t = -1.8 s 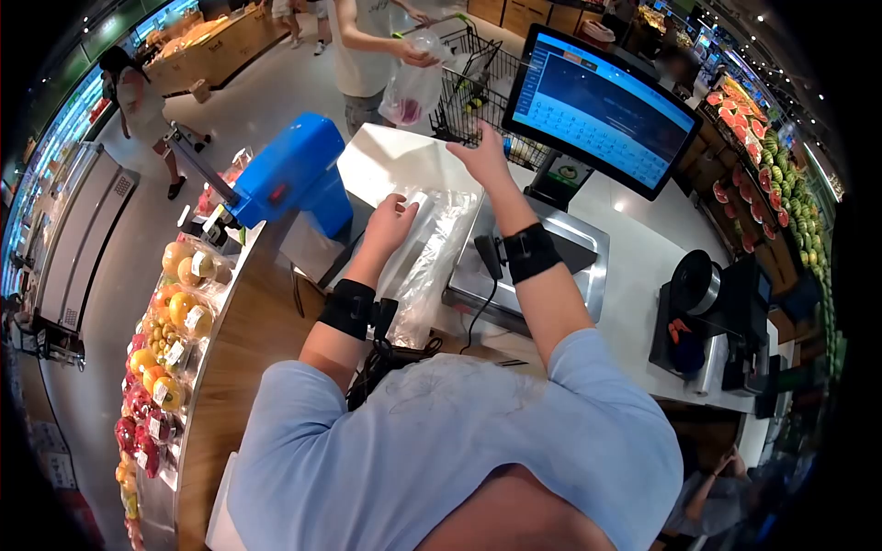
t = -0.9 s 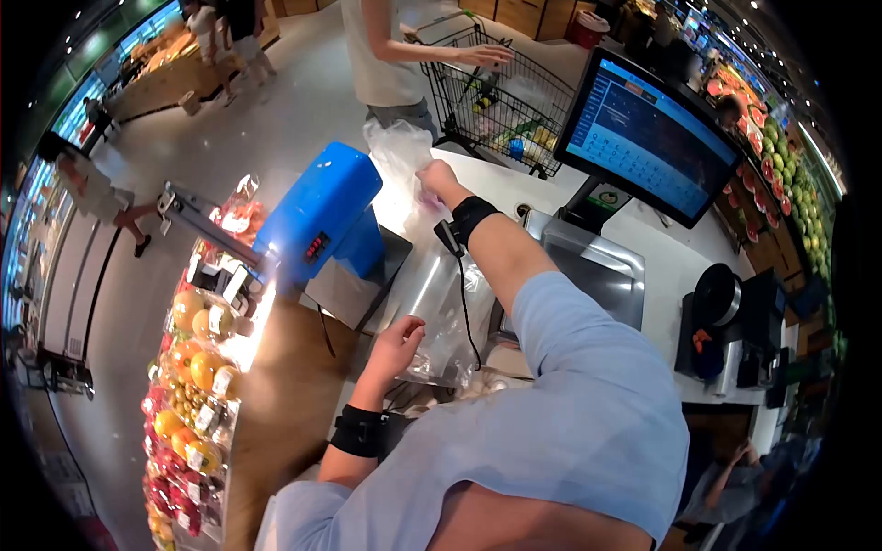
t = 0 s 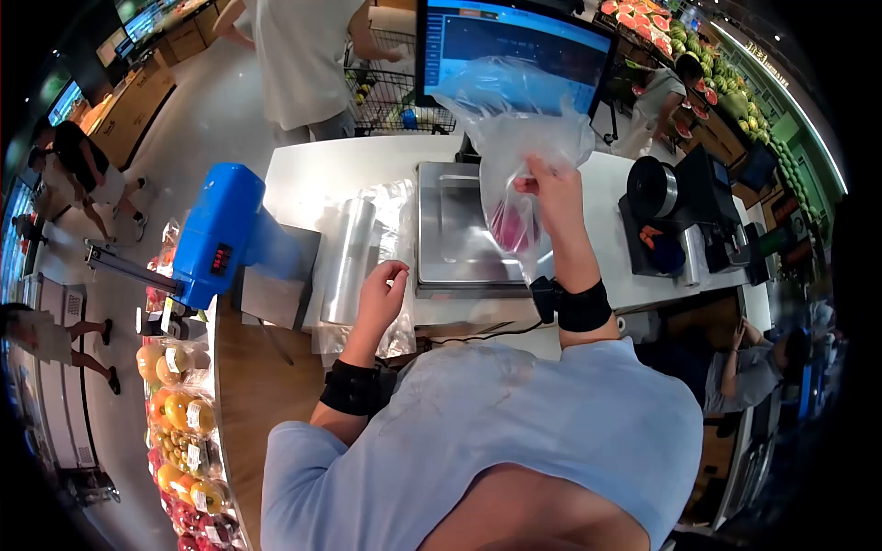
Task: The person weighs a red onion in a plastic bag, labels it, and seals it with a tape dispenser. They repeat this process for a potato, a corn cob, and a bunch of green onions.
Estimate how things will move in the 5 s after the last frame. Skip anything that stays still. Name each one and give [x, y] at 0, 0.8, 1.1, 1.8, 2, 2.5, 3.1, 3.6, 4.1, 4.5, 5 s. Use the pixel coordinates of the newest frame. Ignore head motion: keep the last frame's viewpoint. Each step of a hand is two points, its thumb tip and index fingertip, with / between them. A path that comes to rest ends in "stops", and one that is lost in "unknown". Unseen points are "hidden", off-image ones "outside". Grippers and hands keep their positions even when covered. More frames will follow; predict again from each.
red onion in clear plastic bag: [518, 186] [560, 183] [560, 183] [560, 183] [560, 183] [560, 183] [524, 190] [509, 187] [519, 186] [528, 183] [543, 192]
white price label: hidden hidden hidden hidden hidden hidden hidden [575, 281] [615, 258] [586, 212] [587, 230]
left hand: [403, 268]/[404, 266] [438, 228]/[437, 224] [458, 161]/[457, 150] [470, 72]/[472, 53] [476, 73]/[474, 52] [552, 210]/[517, 157] [535, 158]/[533, 160] [498, 140]/[504, 147] [511, 146]/[520, 154] [510, 133]/[524, 150] [515, 136]/[526, 154]
right hand: [531, 150]/[523, 150] [596, 217]/[600, 187] [596, 240]/[591, 243] [590, 256]/[586, 258] [592, 257]/[588, 259] [591, 261]/[588, 262] [570, 284]/[574, 278] [577, 282]/[577, 283] [621, 253]/[621, 253] [582, 208]/[592, 199] [600, 195]/[575, 168]

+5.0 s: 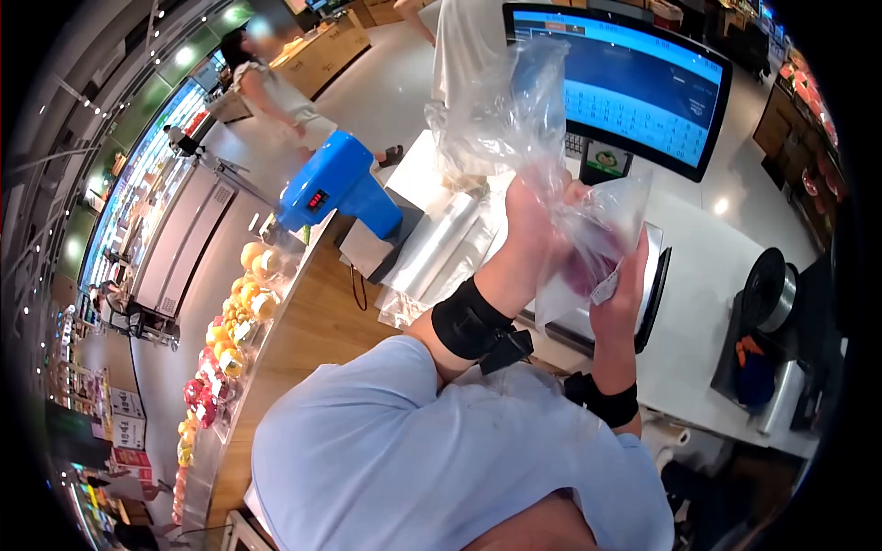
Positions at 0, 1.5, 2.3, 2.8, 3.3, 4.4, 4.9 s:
red onion in clear plastic bag: [572, 227] [578, 230] [400, 282] [317, 280] [282, 268] [300, 260] [450, 160]
left hand: [537, 155]/[542, 175] [578, 217]/[589, 213] [405, 331]/[422, 257] [278, 267]/[268, 265] [263, 224]/[256, 227] [280, 217]/[277, 218] [431, 176]/[402, 155]
right hand: [635, 250]/[633, 214] [677, 300]/[656, 299] [399, 292]/[395, 291] [302, 265]/[310, 270] [283, 238]/[288, 245] [302, 240]/[303, 246] [445, 128]/[445, 133]

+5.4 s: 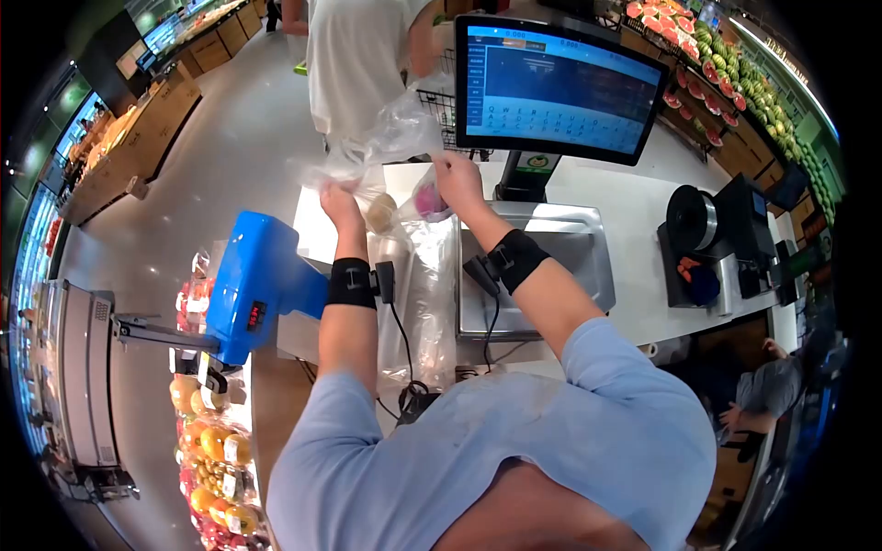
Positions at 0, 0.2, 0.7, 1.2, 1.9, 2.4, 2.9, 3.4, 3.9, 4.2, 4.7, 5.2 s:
red onion in clear plastic bag: [427, 182] [424, 190] [421, 209] [424, 207] stops
potato in clear plastic bag: [369, 200] [350, 205] [367, 236] [515, 251] [577, 244] [577, 244] [577, 244] [577, 244] [562, 244] [566, 243] [544, 241] [593, 252]
white price label: hidden hidden hidden hidden hidden hidden hidden hidden hidden hidden [597, 326] [639, 278]
left hand: [339, 174]/[340, 168] [317, 168]/[318, 168] [353, 201]/[316, 172] [474, 176]/[486, 159] [533, 215]/[536, 192] [539, 120]/[524, 112] [530, 100]/[513, 87] [567, 272]/[544, 238] [570, 236]/[566, 220] [571, 216]/[571, 204] [551, 199]/[550, 199] [610, 208]/[595, 196]
right hand: [435, 156]/[435, 156] [426, 163]/[428, 166] [427, 186]/[428, 197] [644, 259]/[633, 257] [625, 311]/[621, 314] [626, 303]/[623, 307] [629, 304]/[626, 308] [629, 304]/[627, 306] [616, 330]/[618, 324] [607, 329]/[614, 322] [601, 328]/[600, 328] [647, 278]/[647, 269]

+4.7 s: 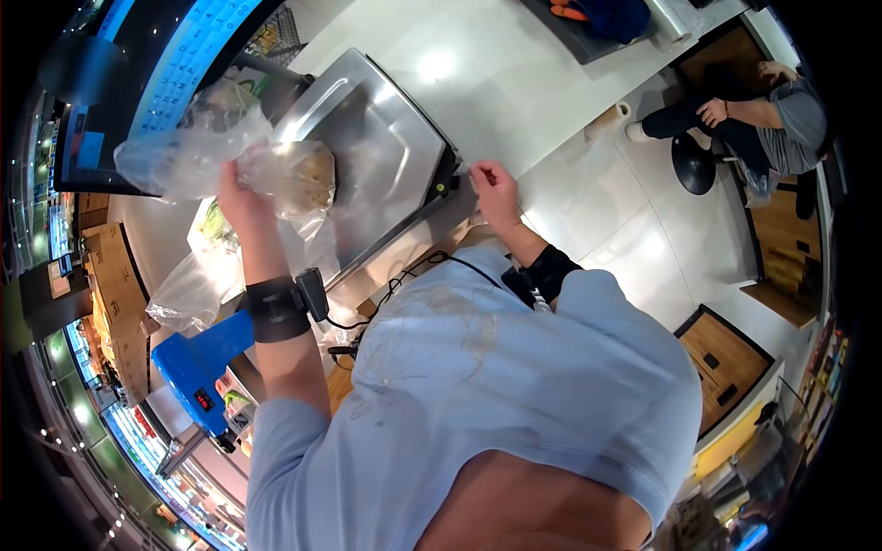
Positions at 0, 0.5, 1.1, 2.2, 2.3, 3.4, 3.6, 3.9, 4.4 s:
potato in clear plastic bag: [283, 174] [251, 203] [194, 285] [299, 421] [301, 431] [250, 434] [251, 434] [252, 437] [237, 418]
white price label: [464, 169] [347, 152] [288, 235] [330, 386] [328, 397] hidden hidden hidden [252, 420]
left hand: [228, 155]/[241, 143] [173, 196]/[180, 176] [146, 308]/[156, 270] [302, 453]/[235, 421] [289, 457]/[236, 429] [212, 447]/[218, 454] [213, 447]/[218, 453] [214, 449]/[219, 455] [195, 431]/[195, 432]
right hand: [472, 167]/[472, 167] [355, 142]/[353, 123] [263, 219]/[265, 127] [274, 435]/[278, 426] [278, 449]/[279, 438] [230, 434]/[235, 432] [232, 430]/[238, 425] [231, 435]/[239, 433] [218, 406]/[219, 405]

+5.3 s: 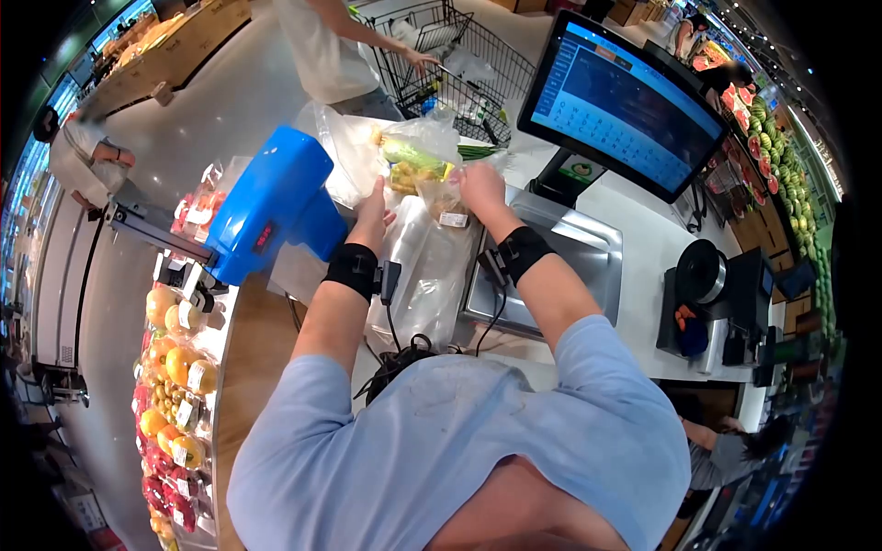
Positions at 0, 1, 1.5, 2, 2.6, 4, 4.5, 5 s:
potato in clear plastic bag: [441, 190] [472, 216] [498, 239] hidden hidden hidden hidden hidden
white garlic bulbs in clear plastic bag: [351, 163] [524, 203] [618, 294] [615, 296] [615, 296] [607, 304] [634, 295] [618, 283]
white price label: [453, 219] [477, 240] [497, 259] hidden hidden hidden hidden hidden
left hand: [384, 175]/[381, 193] [528, 132]/[537, 134] [644, 233]/[650, 230] [553, 200]/[559, 188] [583, 119]/[594, 106] [589, 267]/[594, 245] [601, 221]/[601, 244] [586, 209]/[589, 229]
right hand: [462, 171]/[465, 175] [525, 198]/[519, 160] [636, 248]/[628, 238] [657, 299]/[650, 297] [608, 336]/[602, 341] [635, 303]/[635, 289] [602, 352]/[608, 347] [599, 345]/[598, 343]

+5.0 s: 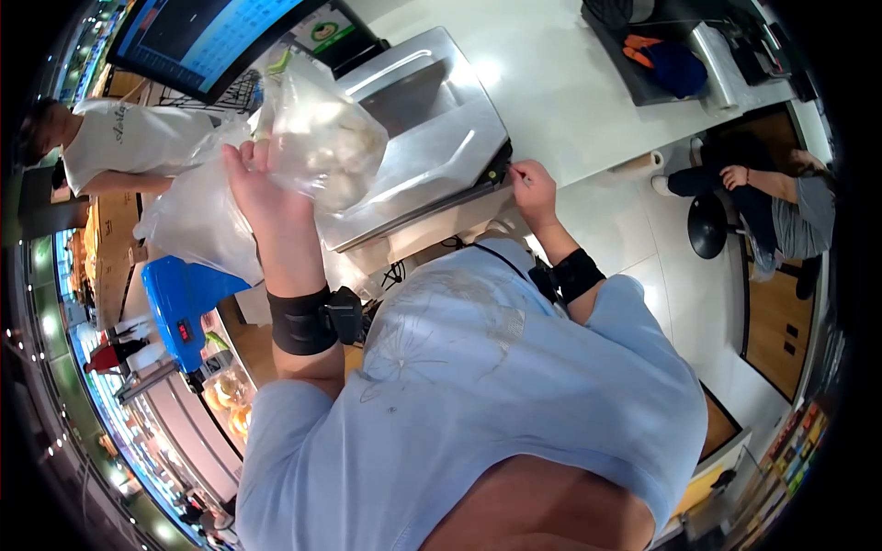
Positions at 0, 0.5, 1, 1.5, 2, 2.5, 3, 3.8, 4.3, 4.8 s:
white garlic bulbs in clear plastic bag: [317, 154] [310, 163] [260, 211] [251, 266] [189, 357] [235, 405] [226, 407] [213, 393] [225, 398] [185, 278]
white price label: [507, 168] [425, 131] [324, 172] [351, 232] hidden hidden hidden hidden hidden hidden
left hand: [220, 146]/[248, 146] [230, 152]/[251, 161] [200, 179]/[213, 169] [189, 188]/[211, 182] [184, 249]/[210, 294] [251, 392]/[220, 373] [194, 398]/[193, 401] [182, 382]/[186, 389] [180, 390]/[181, 389] [158, 253]/[168, 251]
right hand: [516, 166]/[514, 165] [441, 130]/[443, 111] [321, 202]/[321, 129] [305, 176]/[290, 111] [237, 318]/[232, 308] [244, 392]/[252, 386] [209, 387]/[217, 386] [206, 371]/[211, 373] [206, 377]/[215, 378] [217, 206]/[226, 199]

